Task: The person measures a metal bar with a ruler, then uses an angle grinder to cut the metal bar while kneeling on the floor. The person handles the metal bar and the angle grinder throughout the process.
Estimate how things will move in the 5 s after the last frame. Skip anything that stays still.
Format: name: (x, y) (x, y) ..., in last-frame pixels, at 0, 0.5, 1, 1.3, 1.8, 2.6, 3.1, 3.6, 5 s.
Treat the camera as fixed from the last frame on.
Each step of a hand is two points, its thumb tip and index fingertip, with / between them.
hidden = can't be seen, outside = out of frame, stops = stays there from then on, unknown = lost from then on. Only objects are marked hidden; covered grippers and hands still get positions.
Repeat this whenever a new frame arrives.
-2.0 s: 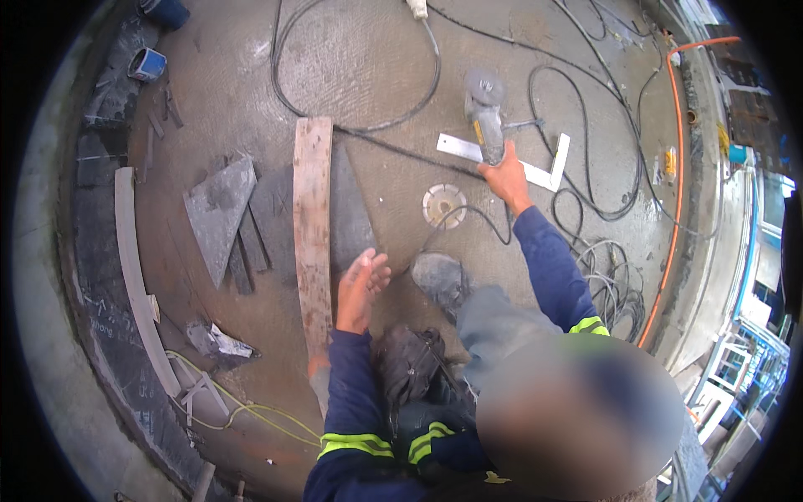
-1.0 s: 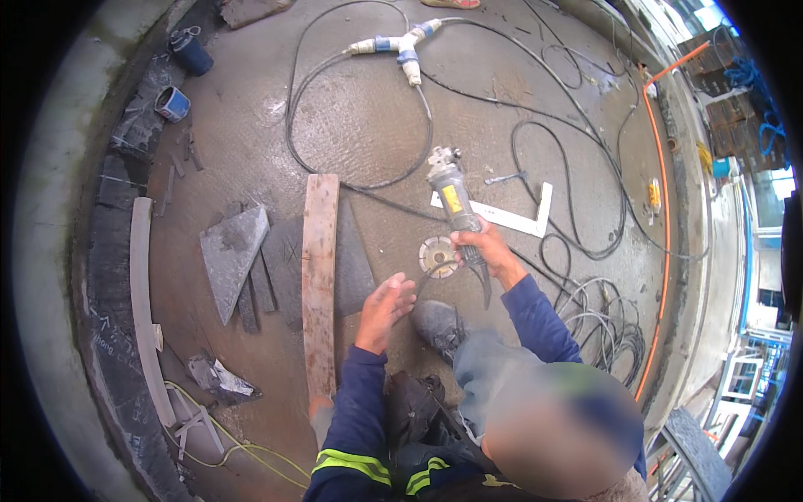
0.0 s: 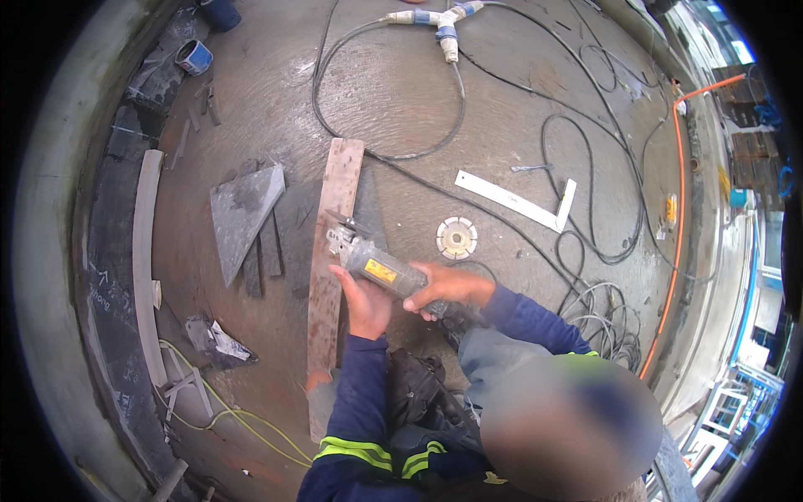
angle grinder: (380, 266) (380, 269) (363, 277) (354, 275) (395, 244) (430, 209) (428, 221) (398, 268) (328, 427)
left hand: (330, 268)/(365, 245) (339, 270)/(376, 256) (322, 283)/(354, 265) (313, 285)/(334, 262) (356, 258)/(387, 256) (413, 283)/(429, 287) (393, 284)/(399, 284) (365, 274)/(378, 249) (307, 452)/(290, 383)
right hand: (407, 307)/(398, 285) (411, 306)/(408, 283) (407, 308)/(397, 271) (398, 305)/(385, 266) (428, 290)/(432, 252) (457, 255)/(466, 225) (441, 267)/(453, 237) (442, 321)/(423, 291) (406, 452)/(356, 403)

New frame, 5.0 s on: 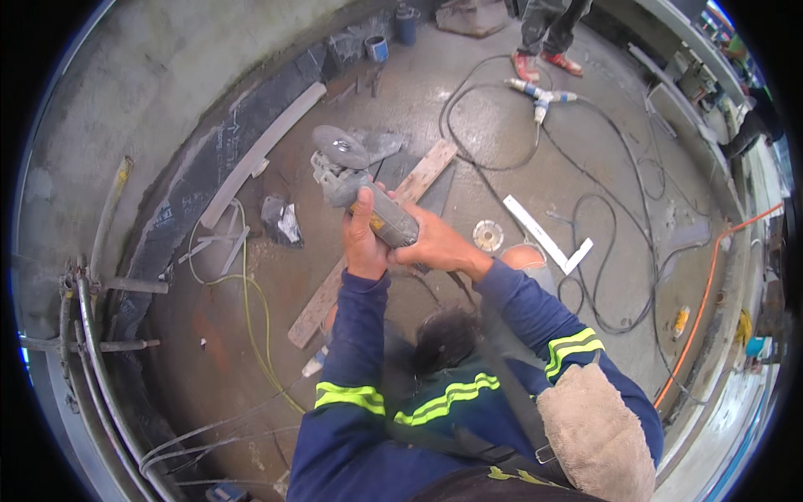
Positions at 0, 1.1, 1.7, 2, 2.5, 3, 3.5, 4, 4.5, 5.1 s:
angle grinder: (370, 203) (438, 143) (447, 133) (475, 157) (463, 136) (475, 126) (411, 129) (339, 203) (338, 217) (337, 219)
left hand: (356, 193)/(368, 179) (399, 369)/(386, 364) (402, 413)/(388, 410) (369, 446)/(353, 439) (439, 340)/(439, 311) (318, 437)/(314, 419) (355, 300)/(352, 286) (325, 218)/(351, 197) (333, 215)/(346, 207) (314, 225)/(333, 205)
right hand: (394, 256)/(391, 210) (441, 191)/(453, 169) (443, 172)/(464, 138) (464, 168)/(472, 156) (458, 169)/(464, 153) (467, 158)/(472, 151) (409, 177)/(417, 153) (372, 249)/(360, 217) (380, 249)/(364, 220) (385, 249)/(375, 223)

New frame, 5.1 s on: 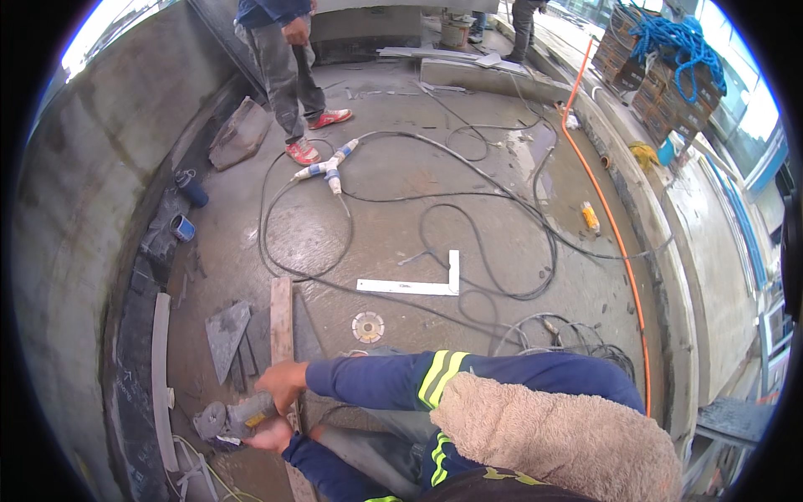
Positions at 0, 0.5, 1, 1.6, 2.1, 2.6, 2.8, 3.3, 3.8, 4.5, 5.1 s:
angle grinder: (242, 417) (245, 421) (251, 426) (253, 421) (256, 419) (246, 403) (234, 362) (260, 289) (274, 256) (284, 218) (279, 279)
left hand: (232, 432)/(233, 405) (238, 435)/(235, 410) (244, 439)/(240, 414) (251, 434)/(247, 411) (256, 428)/(254, 407) (242, 425)/(255, 404) (312, 437)/(300, 440) (347, 471)/(329, 463) outside outside (246, 403)/(240, 401)
right hand: (292, 415)/(270, 399) (296, 421)/(272, 403) (295, 421)/(275, 406) (298, 413)/(280, 401) (297, 409)/(286, 396) (286, 402)/(273, 386) (262, 376)/(254, 352) (282, 317)/(286, 307) (296, 284)/(300, 278) (302, 263)/(303, 238) (288, 321)/(283, 306)

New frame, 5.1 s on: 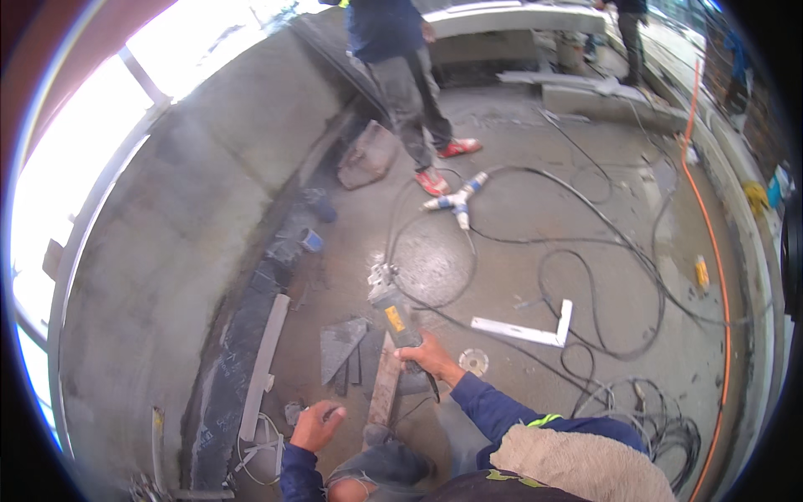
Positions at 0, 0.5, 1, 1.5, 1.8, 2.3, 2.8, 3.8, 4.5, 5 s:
angle grinder: (397, 315) (378, 352) (394, 358) (447, 347) (460, 349) (465, 339) (465, 342) (442, 360) (382, 369) (386, 370)
left hand: (342, 413)/(337, 409) (330, 332)/(367, 330) (363, 345)/(374, 335) (401, 377)/(394, 386) (402, 400)/(387, 395) (398, 402)/(384, 395) (480, 381)/(478, 379) (209, 360)/(214, 338) (376, 366)/(389, 366) (371, 366)/(389, 367)
right hand: (398, 354)/(397, 337) (398, 383)/(394, 357) (414, 387)/(408, 369) (459, 376)/(468, 356) (482, 371)/(486, 352) (484, 366)/(491, 345) (481, 372)/(490, 353) (456, 384)/(461, 366) (407, 386)/(404, 366) (406, 386)/(405, 368)

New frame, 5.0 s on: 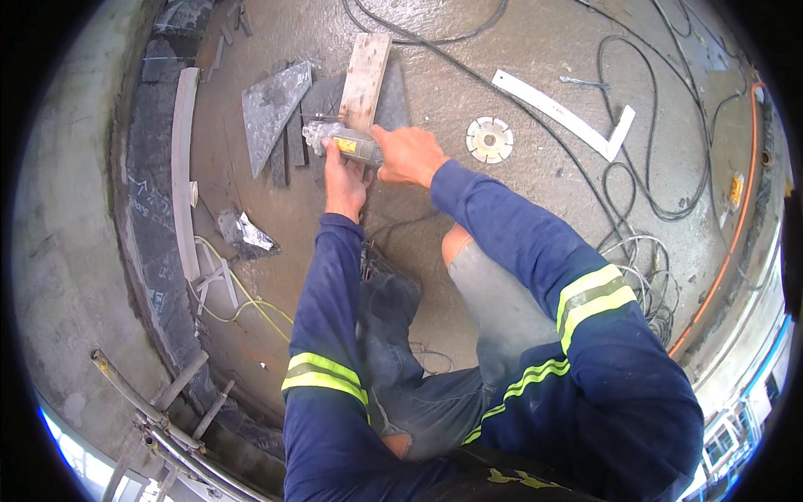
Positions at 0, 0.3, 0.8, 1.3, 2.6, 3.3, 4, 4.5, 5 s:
right hand: (383, 172)/(381, 140) (384, 168)/(377, 136) (385, 167)/(377, 135) (385, 166)/(377, 134) (389, 162)/(384, 137) (391, 165)/(382, 133) stops

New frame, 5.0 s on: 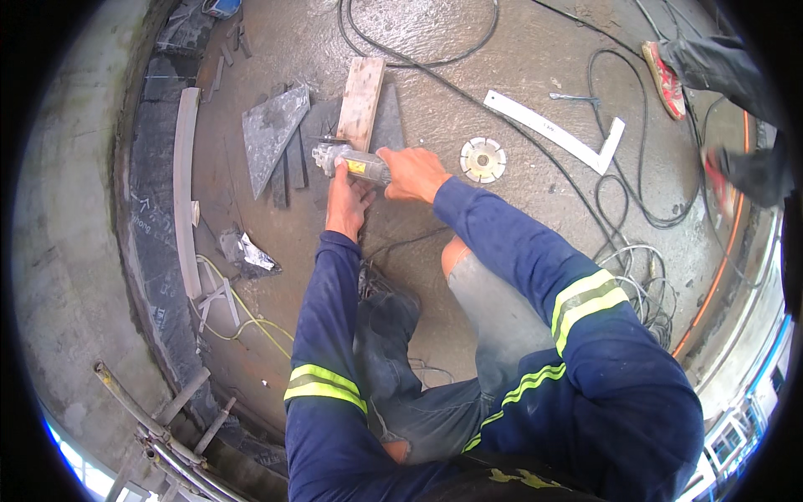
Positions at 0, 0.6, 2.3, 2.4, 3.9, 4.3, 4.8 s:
left hand: (337, 161)/(359, 162) (342, 161)/(359, 163) (347, 168)/(367, 169) (346, 168)/(366, 170) (352, 166)/(369, 167) (338, 161)/(353, 163) (353, 165)/(369, 166)
right hand: (393, 185)/(385, 157) (398, 190)/(388, 155) (406, 195)/(398, 166) (405, 194)/(397, 167) (409, 195)/(401, 160) (393, 183)/(385, 159) (411, 193)/(401, 158)

